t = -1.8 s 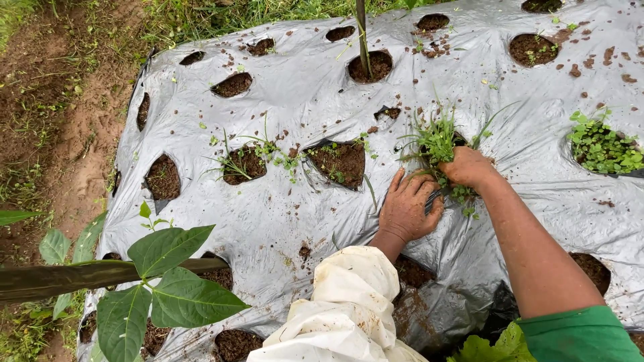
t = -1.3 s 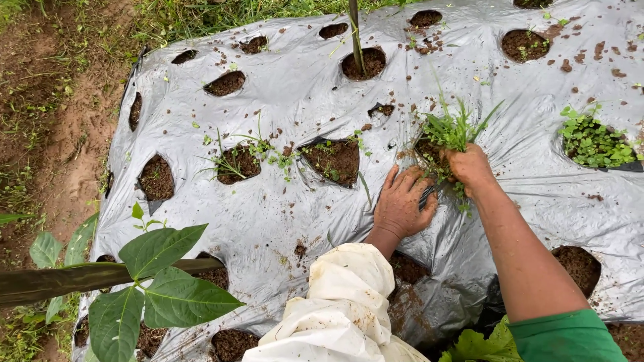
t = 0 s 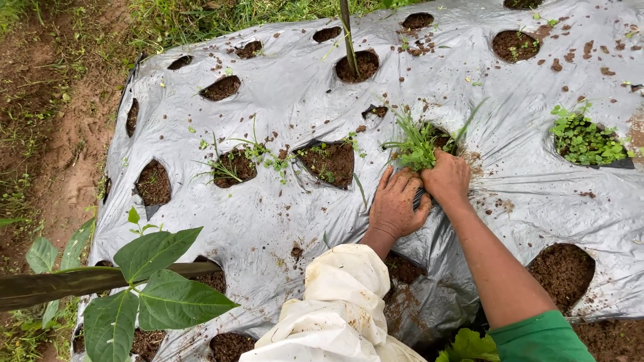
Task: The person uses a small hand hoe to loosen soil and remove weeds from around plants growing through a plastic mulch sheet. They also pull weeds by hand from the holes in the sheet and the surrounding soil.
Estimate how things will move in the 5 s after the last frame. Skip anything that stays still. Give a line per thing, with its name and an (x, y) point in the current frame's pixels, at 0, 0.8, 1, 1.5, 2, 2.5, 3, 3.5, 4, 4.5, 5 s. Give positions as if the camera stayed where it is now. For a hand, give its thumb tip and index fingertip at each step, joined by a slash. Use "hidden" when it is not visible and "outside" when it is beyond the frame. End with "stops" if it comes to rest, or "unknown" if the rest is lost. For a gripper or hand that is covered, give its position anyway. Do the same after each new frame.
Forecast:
bunch of grassy weeds: (418, 147) (544, 210) (611, 274) outside outside outside outside hidden hidden hidden hidden
left hand: (427, 195)/(421, 186) (443, 198)/(446, 188) (458, 202)/(464, 197) (609, 334)/(627, 317) outside outside outside outside outside outside outside
right hand: (427, 172)/(432, 160) (541, 245)/(541, 233) outside outside outside outside outside outside outside outside outside

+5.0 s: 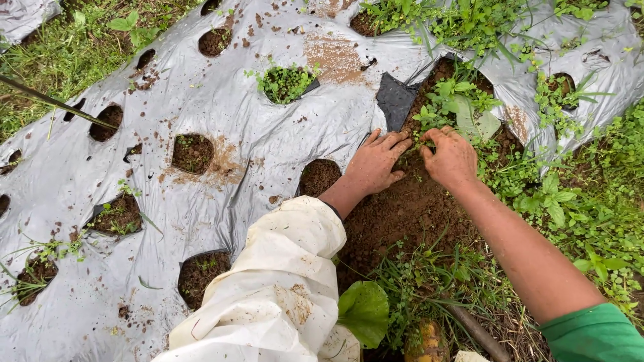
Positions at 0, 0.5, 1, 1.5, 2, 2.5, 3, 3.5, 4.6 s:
left hand: (403, 174)/(411, 141) (397, 178)/(411, 142) (397, 176)/(411, 141) (395, 179)/(411, 142) (395, 178)/(411, 142) (396, 179)/(412, 142) (425, 183)/(437, 159) (427, 204)/(447, 175) (426, 211)/(448, 183)
right hand: (425, 148)/(425, 141) (407, 169)/(414, 156) (435, 154)/(437, 146) (430, 151)/(428, 149) (436, 183)/(432, 164) (419, 187)/(425, 177) (427, 220)/(421, 211) (457, 179)/(469, 167) (465, 178)/(464, 173)

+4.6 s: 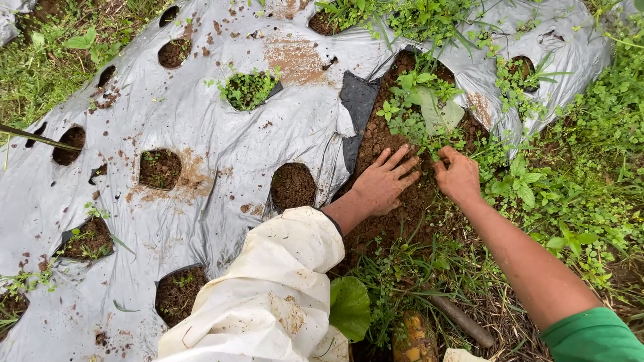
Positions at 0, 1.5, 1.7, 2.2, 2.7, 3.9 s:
left hand: (399, 203)/(418, 174) (401, 220)/(417, 196) stops
right hand: (435, 167)/(435, 163) (436, 186)/(441, 180) (430, 198)/(430, 197) (440, 174)/(443, 173) (435, 219)/(438, 222) (453, 184)/(453, 187)

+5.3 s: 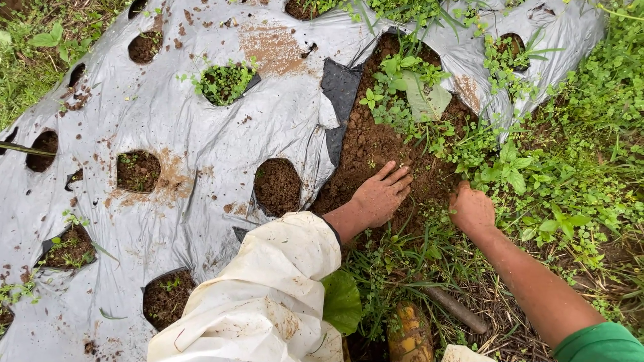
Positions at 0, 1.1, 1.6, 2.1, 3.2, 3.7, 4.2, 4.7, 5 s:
broad-leaved weed plant: (508, 167) (508, 167) (508, 167) (508, 167) (508, 167) (508, 167) (508, 167) (508, 167) (490, 174)
left hand: (393, 216)/(406, 191) (397, 214)/(408, 190) (398, 209)/(409, 190) (407, 194)/(420, 174) (404, 194)/(419, 176) (405, 193)/(419, 175) (417, 200)/(431, 181) (414, 200)/(426, 181) (415, 202)/(424, 184)
right hand: (449, 198)/(458, 199) (424, 196)/(434, 189) (442, 191)/(444, 193) (452, 163)/(456, 163) (455, 163)/(463, 170) (418, 235)/(427, 244) (454, 176)/(471, 167) (450, 198)/(453, 197) (464, 188)/(481, 187)

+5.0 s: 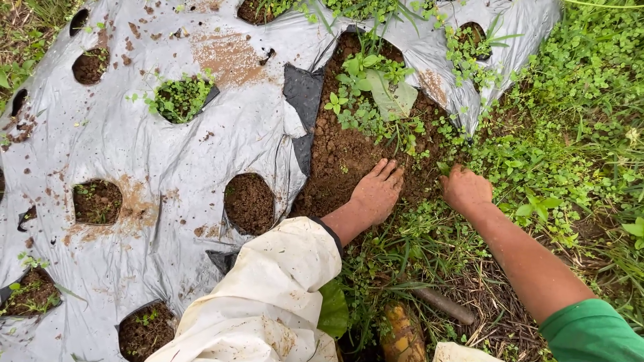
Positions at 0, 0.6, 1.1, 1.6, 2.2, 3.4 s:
broad-leaved weed plant: (465, 164) (406, 225) hidden hidden hidden hidden
right hand: (441, 180)/(457, 176) (400, 235)/(420, 245) (439, 184)/(444, 171) (421, 200)/(425, 198) (438, 167)/(438, 171) (409, 154)/(419, 150)

